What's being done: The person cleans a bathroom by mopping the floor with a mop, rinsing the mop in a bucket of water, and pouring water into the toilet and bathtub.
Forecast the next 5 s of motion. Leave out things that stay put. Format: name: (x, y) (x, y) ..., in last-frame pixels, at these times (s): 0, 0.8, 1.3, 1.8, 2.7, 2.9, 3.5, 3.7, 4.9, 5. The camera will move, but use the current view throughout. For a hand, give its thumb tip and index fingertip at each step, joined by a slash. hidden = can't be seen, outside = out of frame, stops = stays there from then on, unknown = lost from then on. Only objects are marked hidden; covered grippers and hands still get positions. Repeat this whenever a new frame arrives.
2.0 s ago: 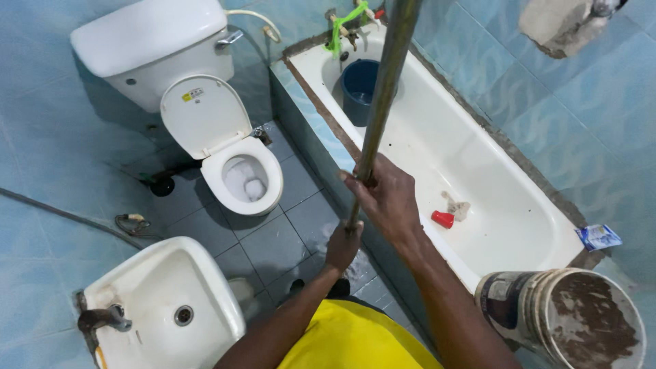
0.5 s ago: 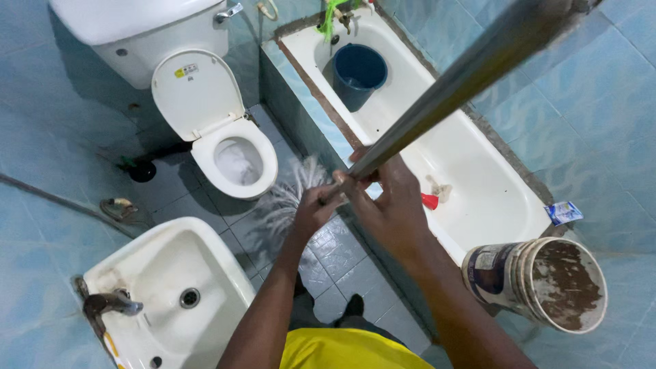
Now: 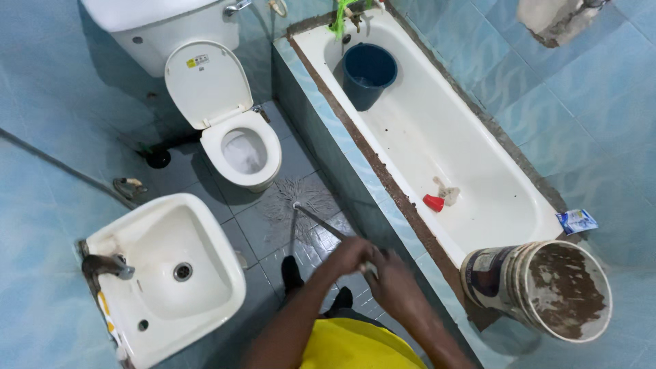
string mop with metal handle: (328, 228) (345, 229) (392, 310) (340, 225) (399, 321) (405, 329) (348, 228) (341, 234) (386, 351) (367, 329)
left hand: (371, 250)/(374, 255) (335, 298)/(324, 280) (343, 293)/(333, 280) (306, 263)/(300, 261) outside outside (350, 284)/(345, 277) (347, 290)/(343, 276) outside outside
right hand: (369, 273)/(371, 256) (384, 268)/(379, 263) outside (379, 279)/(376, 270) outside outside (357, 304)/(358, 291) (364, 317)/(362, 293) outside outside

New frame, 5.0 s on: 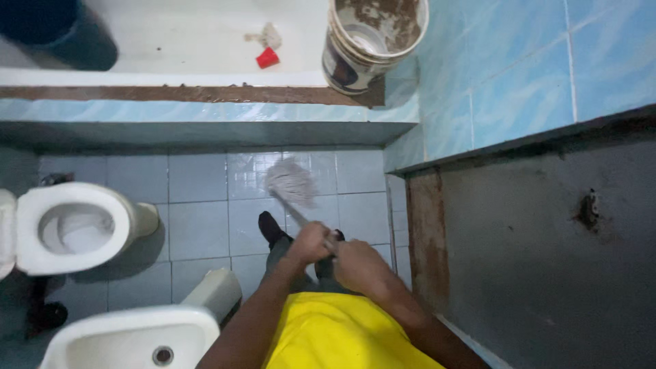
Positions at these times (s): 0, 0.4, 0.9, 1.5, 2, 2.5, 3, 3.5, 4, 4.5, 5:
string mop with metal handle: (292, 211) (238, 231) (371, 221) (322, 206) (191, 219) (250, 202) (233, 184) (226, 165) (184, 102) (175, 73) (143, 53)
left hand: (334, 241)/(329, 238) (292, 245)/(283, 235) (413, 261)/(408, 246) (363, 230)/(358, 224) (260, 230)/(248, 223) (323, 218)/(316, 214) (294, 177)/(292, 177) (286, 153)/(279, 152) (192, 89)/(200, 103) (159, 24)/(167, 45) (162, 46)/(170, 58)
right hand: (340, 265)/(341, 263) (321, 271)/(305, 250) (438, 288)/(441, 290) (373, 231)/(379, 236) (265, 247)/(263, 242) (325, 220)/(321, 212) (286, 169)/(286, 166) (275, 132)/(281, 133) (247, 73)/(252, 72) (257, 35)/(258, 37) (272, 47)/(275, 49)

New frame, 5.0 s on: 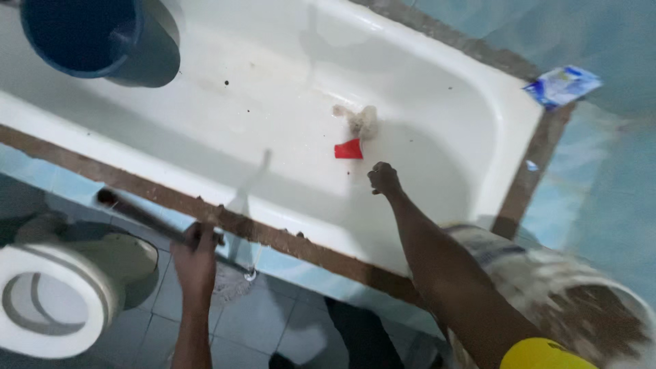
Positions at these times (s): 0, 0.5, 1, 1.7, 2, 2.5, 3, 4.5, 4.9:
string mop with metal handle: (176, 235) (181, 230) (175, 231) (242, 271) (264, 306) outside outside (187, 220) (173, 223)
red plastic cup: (348, 150) (355, 153) (348, 157) (435, 187) (608, 350) (601, 260) (631, 274) hidden hidden
left hand: (210, 222)/(217, 239) (209, 211)/(217, 224) (207, 212)/(211, 229) (258, 266)/(258, 281) (284, 299)/(283, 304) (286, 360)/(278, 362) outside/(295, 362) (221, 213)/(228, 226) (207, 206)/(213, 219)
right hand: (369, 171)/(370, 171) (356, 164)/(359, 156) (356, 159)/(354, 154) (477, 240)/(473, 214) outside outside outside/(649, 334) (364, 140)/(370, 126) (359, 130)/(363, 117)

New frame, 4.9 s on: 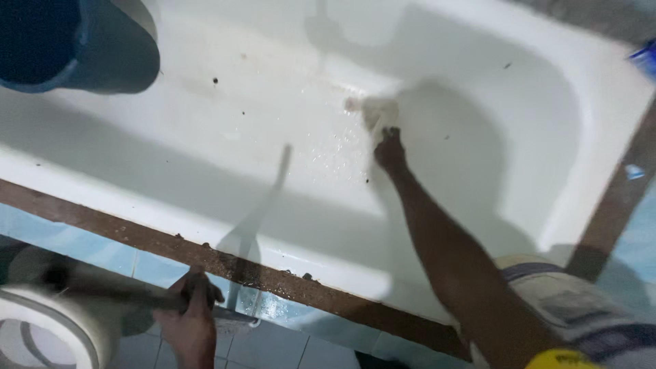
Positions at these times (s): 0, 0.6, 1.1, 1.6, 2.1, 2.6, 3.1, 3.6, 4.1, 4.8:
string mop with metal handle: (164, 300) (203, 339) outside outside outside outside outside outside outside outside
crumpled whitish plastic scrap: (380, 116) (458, 230) outside outside hidden hidden hidden hidden hidden hidden
stained white paint bucket: (574, 313) (574, 313) (574, 313) (603, 335) outside outside outside outside outside hidden
left hand: (204, 271)/(212, 286) (218, 321)/(227, 339) outside outside outside outside outside outside outside outside
right hand: (380, 139)/(384, 123) (472, 298)/(481, 261) outside outside outside outside outside outside outside outside

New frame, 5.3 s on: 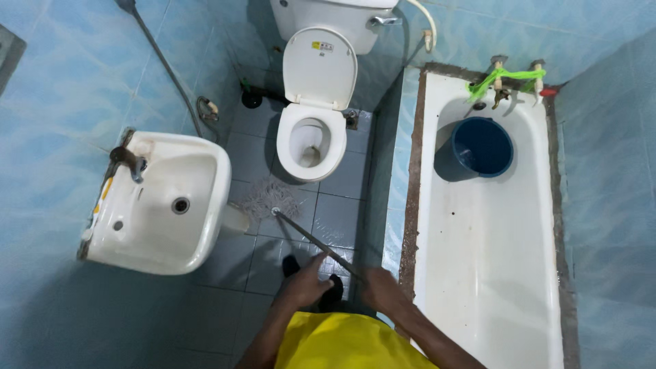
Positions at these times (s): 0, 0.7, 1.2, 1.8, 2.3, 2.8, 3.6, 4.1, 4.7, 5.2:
string mop with metal handle: (313, 239) (283, 114) (265, 100) (253, 109) (247, 126) (309, 214) (284, 220) (313, 242) (340, 299) (340, 289)
white toilet lid: (320, 68) (320, 68) (325, 73) (327, 134) stops
left hand: (328, 283)/(325, 254) (294, 106)/(292, 121) (271, 83)/(274, 92) (249, 96)/(245, 111) (248, 113)/(247, 127) (340, 245)/(343, 245) (315, 283)/(319, 269) (290, 256)/(289, 246) (314, 280)/(314, 273) (323, 324)/(321, 314)
right hand: (362, 285)/(360, 280) (346, 88)/(353, 66) (347, 52)/(350, 28) (341, 166)/(336, 150) (318, 166)/(322, 150) (350, 228)/(349, 238) (315, 279)/(316, 275) (364, 335)/(360, 333) outside (355, 361)/(359, 347)

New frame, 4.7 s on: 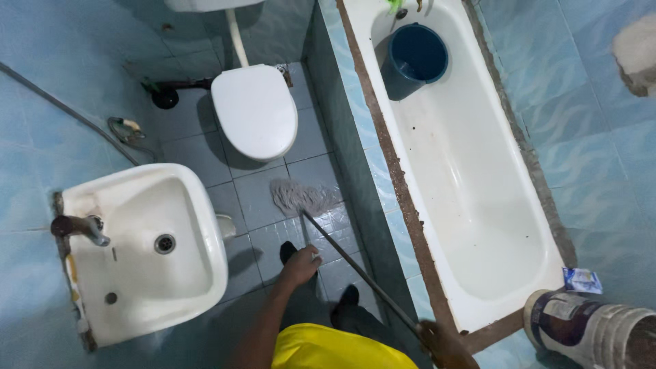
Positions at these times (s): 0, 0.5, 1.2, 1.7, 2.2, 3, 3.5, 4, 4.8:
string mop with metal handle: (351, 262) (349, 255) (407, 332) (350, 317) outside (281, 368) outside outside outside
left hand: (320, 259)/(316, 252) (347, 294)/(340, 286) outside outside outside outside outside outside outside
right hand: (417, 326)/(417, 329) (391, 311)/(388, 297) outside outside/(371, 355) outside outside outside outside outside

